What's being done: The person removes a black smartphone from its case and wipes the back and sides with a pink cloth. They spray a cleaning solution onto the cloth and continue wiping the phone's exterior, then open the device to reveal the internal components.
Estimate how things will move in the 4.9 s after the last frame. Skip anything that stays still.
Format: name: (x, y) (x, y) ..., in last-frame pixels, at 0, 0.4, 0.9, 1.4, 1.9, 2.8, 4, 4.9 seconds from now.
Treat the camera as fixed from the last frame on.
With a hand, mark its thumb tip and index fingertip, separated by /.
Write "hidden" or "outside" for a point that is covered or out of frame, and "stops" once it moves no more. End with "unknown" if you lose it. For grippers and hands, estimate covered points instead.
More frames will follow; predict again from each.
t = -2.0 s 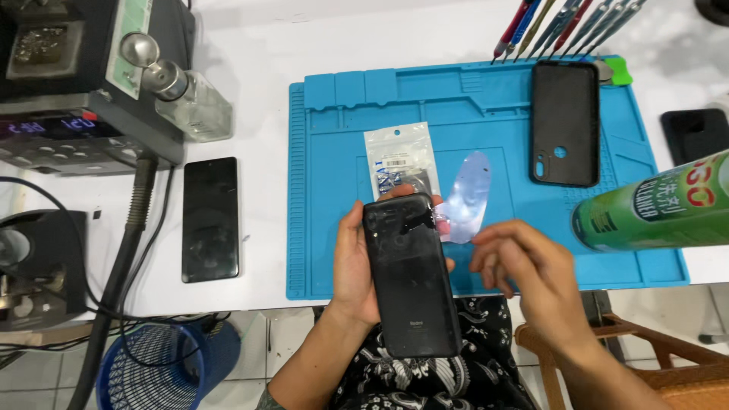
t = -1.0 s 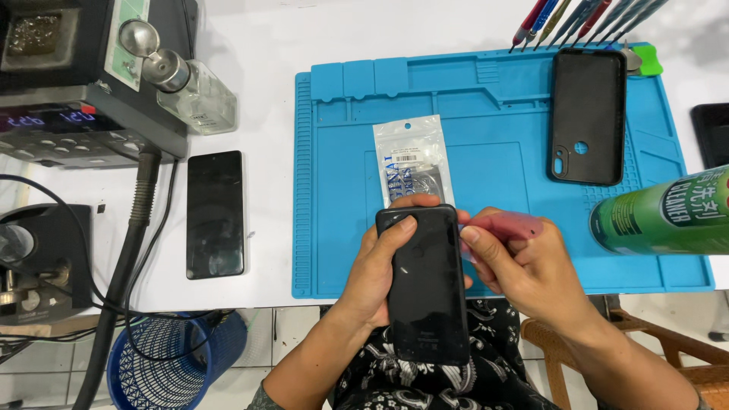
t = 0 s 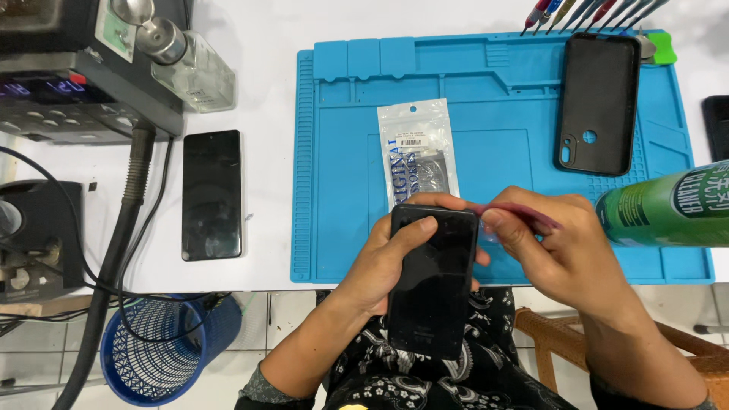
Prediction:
black smartphone with red battery: (432, 281) (429, 286) (433, 289) (430, 285) (432, 291) (431, 294) (427, 296) (426, 300)
thin translucent pink plastic sheet: (518, 216) (509, 227) (502, 245) (489, 218) (513, 231) (496, 240) (484, 251) (485, 255)
left hand: (438, 227)/(466, 217) (443, 236)/(469, 223) (452, 244)/(472, 231) (437, 236)/(474, 218) (416, 209)/(482, 234) (423, 214)/(475, 241) (428, 217)/(473, 248) (430, 219)/(475, 253)
right hand: (491, 221)/(494, 244) (484, 228)/(493, 246) (489, 227)/(509, 244) (489, 234)/(500, 237) (495, 247)/(499, 253) (516, 230)/(500, 247) (485, 241)/(489, 251) (514, 238)/(502, 253)

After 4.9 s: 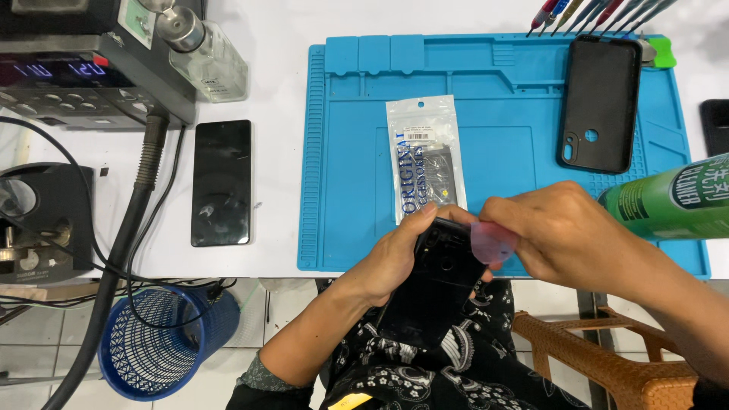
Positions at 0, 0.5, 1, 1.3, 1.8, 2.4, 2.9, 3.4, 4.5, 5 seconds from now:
black smartphone with red battery: (434, 284) (440, 281) (444, 279) (441, 275) (436, 273) (435, 273) (435, 269) (436, 268) (439, 284) (443, 284)
thin translucent pink plastic sheet: (492, 241) (482, 221) (476, 166) (470, 166) (457, 161) (459, 162) (455, 157) (454, 160) (480, 192) (464, 183)
green spray can of cleaner: (681, 200) (681, 200) (681, 200) outside (626, 282) (622, 285) (726, 217) (682, 197) stops
left hand: (441, 205)/(483, 239) (440, 201)/(488, 230) (427, 191)/(491, 209) (417, 191)/(485, 220) (419, 188)/(487, 205) (419, 187)/(487, 211) (417, 186)/(486, 201) (420, 181)/(490, 200) (448, 199)/(495, 225) (451, 202)/(503, 246)
right hand: (521, 226)/(509, 240) (491, 222)/(503, 233) outside outside (545, 270)/(530, 180) (535, 267)/(519, 185) outside (652, 221)/(671, 156) (477, 230)/(503, 239) (480, 218)/(492, 226)

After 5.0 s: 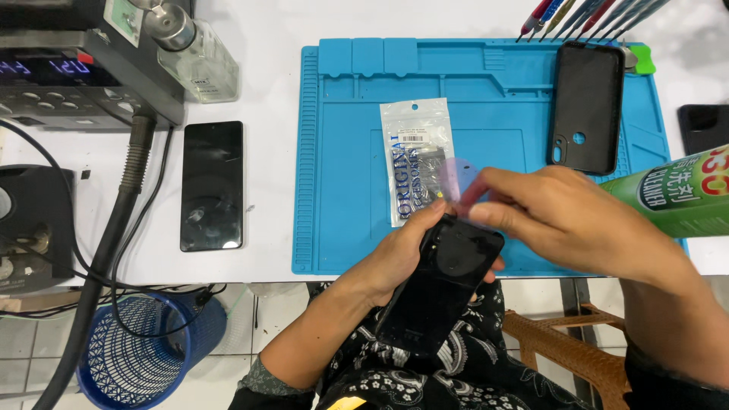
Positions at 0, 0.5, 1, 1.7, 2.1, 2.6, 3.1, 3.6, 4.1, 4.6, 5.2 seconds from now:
black smartphone with red battery: (439, 286) (437, 286) (436, 287) (438, 288) (440, 288) (416, 268) (442, 249) (473, 231) (481, 235) (482, 232) (483, 223)
thin translucent pink plastic sheet: (461, 186) (465, 196) (465, 206) (476, 214) (480, 219) (494, 196) stops
left hand: (446, 204)/(498, 248) (446, 204)/(499, 248) (446, 203)/(497, 244) (447, 205)/(499, 249) (452, 214)/(497, 235) (377, 185)/(454, 194) (390, 166)/(461, 161) (500, 246)/(469, 143) (458, 216)/(452, 138) (444, 211)/(439, 138) (403, 202)/(416, 137)
right hand: (475, 219)/(486, 228) (474, 234)/(507, 238) (471, 232)/(503, 237) (477, 233)/(491, 246) (479, 235)/(492, 247) (495, 218)/(506, 222) (489, 261)/(413, 270) (483, 281)/(453, 227) (498, 259)/(468, 214) (506, 249)/(462, 227) (540, 234)/(475, 216)

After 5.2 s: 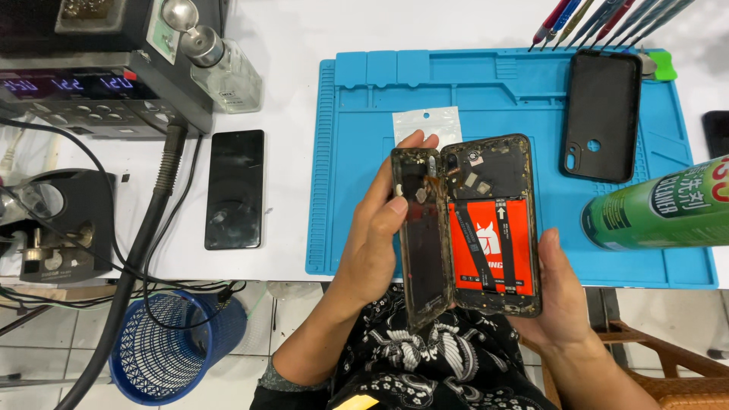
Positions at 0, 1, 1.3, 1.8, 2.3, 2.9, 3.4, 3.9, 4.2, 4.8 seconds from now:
black smartphone with red battery: (487, 225) (491, 234) (496, 234) (495, 229) (576, 237) (562, 216) (466, 209) (458, 208) (455, 208) (449, 208)
white plastic parts packet with blue lettering: (427, 129) (427, 129) (427, 129) (427, 129) (427, 129) (432, 166) (342, 168) stops
left hand: (404, 202)/(421, 142) (414, 223)/(420, 218) (417, 222)/(429, 184) (423, 227)/(423, 200) (438, 202)/(400, 158) (445, 182)/(417, 106) (344, 171)/(318, 136) (391, 200)/(383, 176) (402, 203)/(397, 204) (406, 202)/(387, 227)
right hand: (548, 238)/(485, 220) (494, 285)/(488, 254) (491, 284)/(478, 251) (496, 273)/(487, 241) (578, 270)/(572, 228) (565, 246)/(556, 221) (473, 234)/(464, 218) (466, 238)/(491, 180) (467, 218)/(479, 196) (439, 206)/(441, 210)

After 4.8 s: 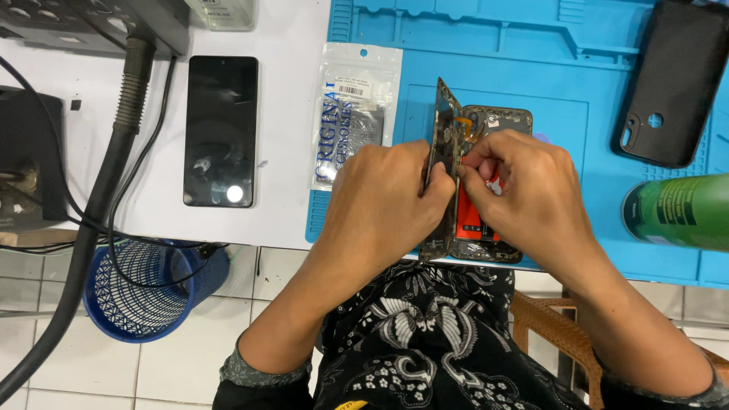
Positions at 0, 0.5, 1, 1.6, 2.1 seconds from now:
left hand: (440, 172)/(412, 200) (433, 174)/(406, 199) (443, 179)/(415, 206) (433, 178)/(404, 200) (425, 173)/(396, 192)

